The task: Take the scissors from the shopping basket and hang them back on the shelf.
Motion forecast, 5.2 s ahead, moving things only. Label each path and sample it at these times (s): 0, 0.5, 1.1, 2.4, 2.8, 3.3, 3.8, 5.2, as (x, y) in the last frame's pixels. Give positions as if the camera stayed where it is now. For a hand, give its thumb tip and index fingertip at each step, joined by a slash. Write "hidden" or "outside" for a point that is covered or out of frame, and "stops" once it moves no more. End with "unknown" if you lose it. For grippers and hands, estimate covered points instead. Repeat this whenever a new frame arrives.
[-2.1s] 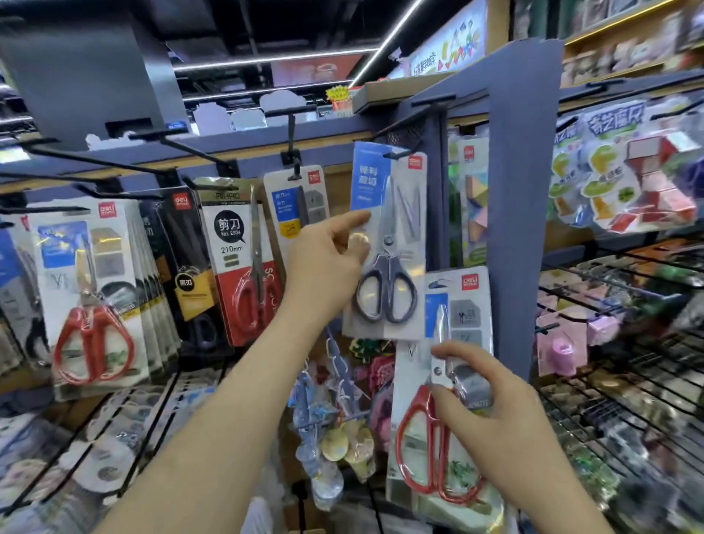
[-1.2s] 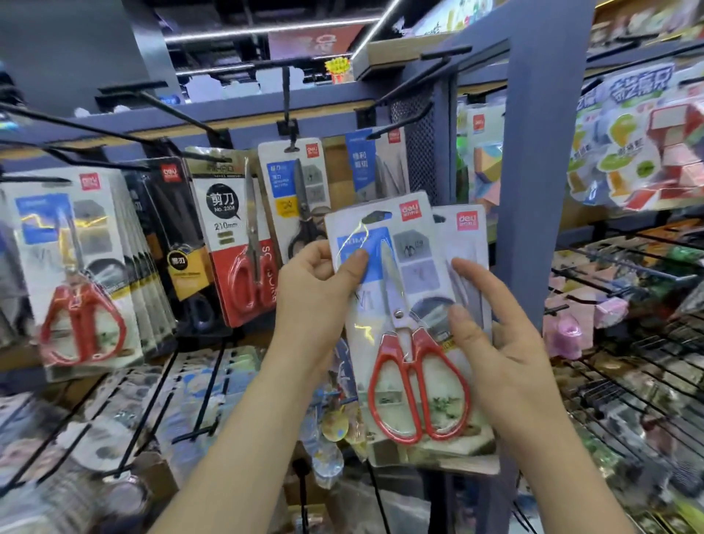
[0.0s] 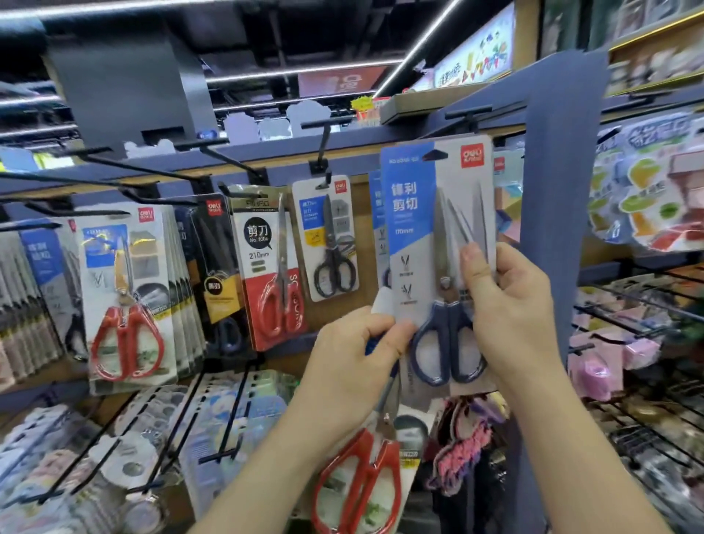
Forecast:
large red scissors in white pack: (376, 429) (386, 426) (326, 392) (235, 386) (109, 360) (70, 319) (107, 308) hidden
navy scissors in blue-white pack: (442, 268) (458, 269) (414, 248) (391, 235) (391, 235) (391, 235) (391, 235) hidden
left hand: (411, 320)/(382, 358) (420, 318)/(417, 349) (319, 303)/(337, 275) (136, 342)/(127, 338) (42, 246)/(37, 254) (37, 191)/(34, 207) (93, 304)/(66, 261) outside
right hand: (468, 235)/(474, 284) (480, 224)/(468, 263) (406, 269)/(435, 221) (315, 403)/(310, 408) (183, 428)/(176, 406) (124, 389)/(111, 378) (140, 367)/(134, 365) outside

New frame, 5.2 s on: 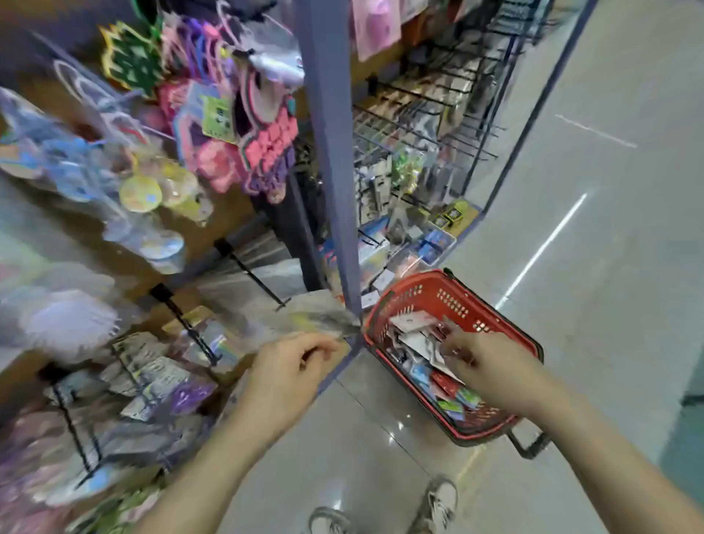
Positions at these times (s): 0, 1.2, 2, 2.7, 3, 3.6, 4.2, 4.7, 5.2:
navy scissors in blue-white pack: hidden (460, 364) (467, 387) (471, 377) (476, 384) (485, 382) (542, 304) (570, 238) (395, 323)
scissors in black-yellow pack: hidden hidden hidden (461, 363) (461, 374) (464, 375) (513, 319) (543, 332) (401, 400)
small red scissors in white pack: hidden (461, 343) (461, 343) (461, 343) (461, 345) (461, 334) (495, 297) (526, 271) (347, 373)
left hand: (319, 349)/(338, 349) (453, 343)/(433, 340) (448, 350)/(452, 350) (437, 364)/(441, 365) (444, 338)/(445, 335) (448, 326)/(447, 324) (484, 310)/(468, 292) (513, 280)/(494, 271) (332, 394)/(319, 390)
right hand: (444, 358)/(437, 358) (467, 367)/(462, 374) (463, 378)/(481, 382) (468, 357)/(461, 364) (464, 373)/(464, 374) (469, 376)/(469, 373) (512, 311)/(513, 306) (519, 276)/(525, 263) (372, 383)/(363, 361)

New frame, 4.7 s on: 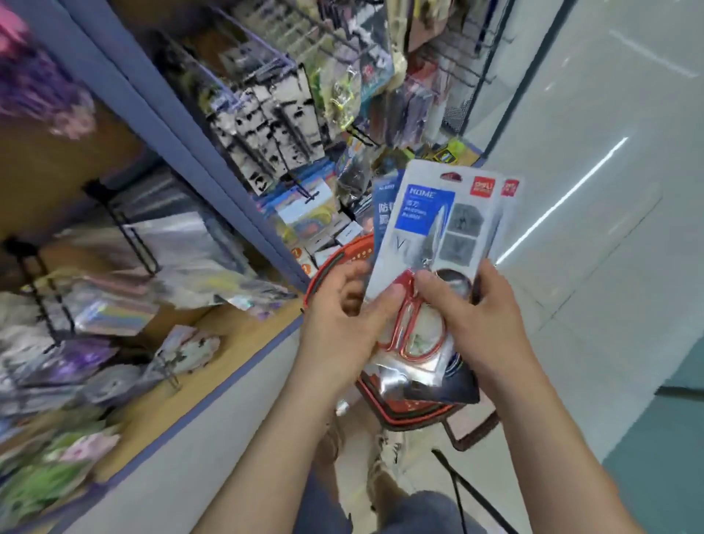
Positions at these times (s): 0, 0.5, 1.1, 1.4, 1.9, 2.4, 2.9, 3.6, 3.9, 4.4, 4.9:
navy scissors in blue-white pack: (500, 226) (143, 367) outside outside hidden hidden hidden hidden hidden hidden hidden
scissors in black-yellow pack: (429, 369) (151, 480) outside outside hidden hidden hidden hidden hidden hidden hidden
small red scissors in white pack: (429, 270) (100, 418) outside outside hidden hidden hidden hidden hidden hidden hidden
left hand: (402, 285)/(382, 266) (84, 445)/(65, 438) outside outside unknown
right hand: (417, 278)/(428, 259) (92, 461)/(122, 408) outside outside unknown

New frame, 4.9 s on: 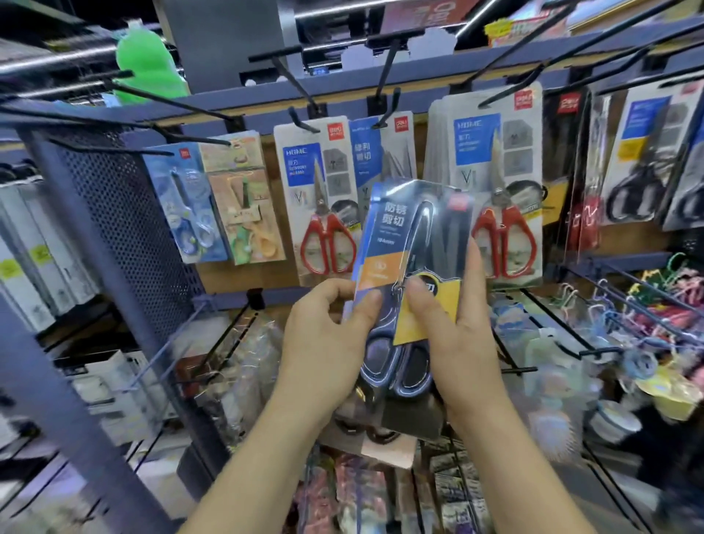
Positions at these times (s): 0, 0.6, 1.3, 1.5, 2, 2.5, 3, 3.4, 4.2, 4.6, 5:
navy scissors in blue-white pack: hidden (535, 272) outside outside outside outside (689, 254) outside (633, 263) (606, 285) (555, 252)
navy scissors in blue-white pack: (368, 435) (450, 450) (654, 457) (664, 417) outside outside (667, 362) outside (623, 409) (591, 429) (566, 415)
scissors in black-yellow pack: (405, 303) (474, 280) outside outside outside outside (627, 167) (587, 172) (681, 99) stops
left hand: (382, 288)/(377, 294) (411, 268)/(431, 269) (597, 241)/(615, 247) (631, 204)/(644, 206) (610, 167)/(633, 134) (598, 200)/(600, 134) (552, 195)/(554, 152) (530, 203)/(534, 160) (597, 239)/(589, 231) (561, 254)/(561, 250) (508, 246)/(555, 200)
right hand: (410, 283)/(470, 225) (537, 273)/(502, 239) outside/(687, 288) (693, 281)/outside outside outside (641, 236)/(649, 229) outside (668, 239)/(632, 226) (671, 256)/(616, 250) outside/(685, 166)

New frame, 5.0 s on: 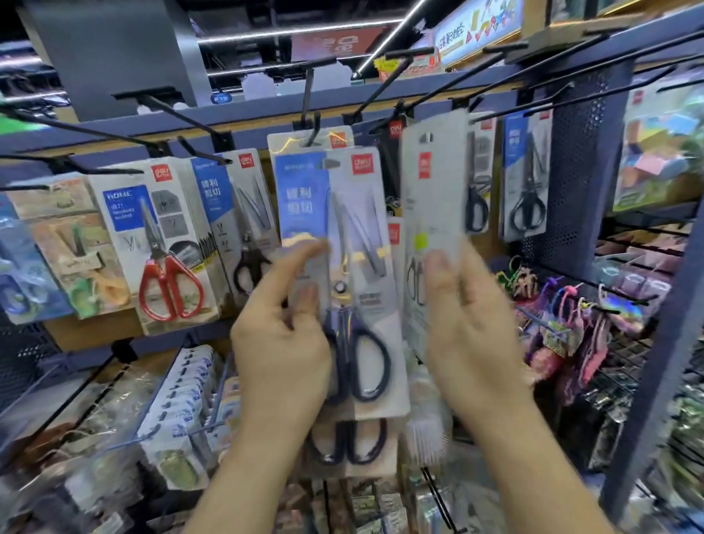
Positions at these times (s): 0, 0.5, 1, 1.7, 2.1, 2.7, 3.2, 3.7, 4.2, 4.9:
navy scissors in blue-white pack: (341, 284) (330, 356) (271, 340) (376, 295) (373, 253) (167, 345) (27, 367) outside (75, 322) (19, 327)
navy scissors in blue-white pack: (350, 440) (376, 454) (329, 454) (377, 430) (402, 379) hidden hidden (15, 516) (120, 456) (214, 365)
small red scissors in white pack: (432, 226) (329, 280) (332, 293) (448, 235) (466, 220) (240, 259) (126, 270) (141, 251) (144, 239) (144, 239)
left hand: (307, 280)/(327, 239) (308, 279)/(331, 271) (282, 288)/(289, 268) (369, 277)/(404, 253) (355, 247)/(381, 216) (153, 337)/(182, 311) (20, 350)/(42, 321) outside (54, 312)/(29, 266) outside
right hand: (432, 249)/(419, 203) (337, 304)/(342, 233) (363, 323)/(375, 303) (462, 233)/(440, 238) (483, 227)/(468, 228) (248, 258)/(238, 226) (131, 251)/(119, 236) (139, 239)/(141, 198) (111, 296)/(137, 260) (224, 327)/(210, 301)

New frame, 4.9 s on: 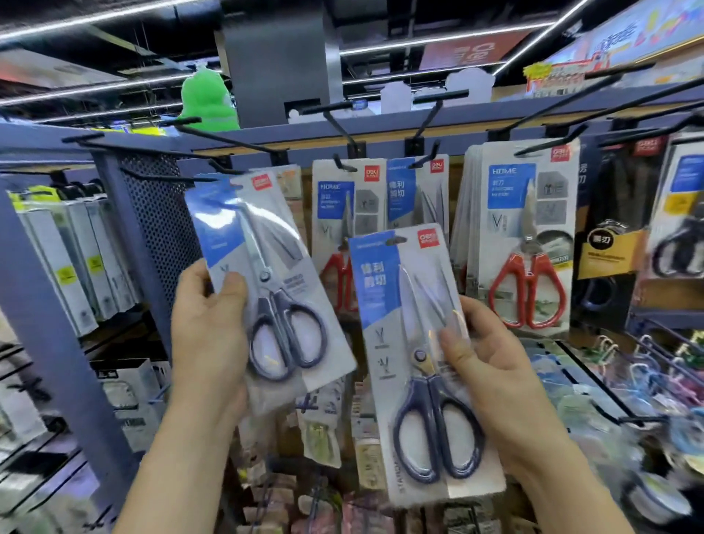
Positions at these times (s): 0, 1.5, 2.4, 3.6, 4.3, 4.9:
navy scissors in blue-white pack: (269, 288) (458, 385) (646, 307) outside outside outside
navy scissors in blue-white pack: (424, 363) (592, 254) outside outside outside outside
left hand: (234, 270)/(230, 246) (440, 343)/(464, 312) (612, 285)/(592, 193) outside outside outside
right hand: (440, 329)/(422, 299) (631, 233)/(607, 241) outside outside outside outside

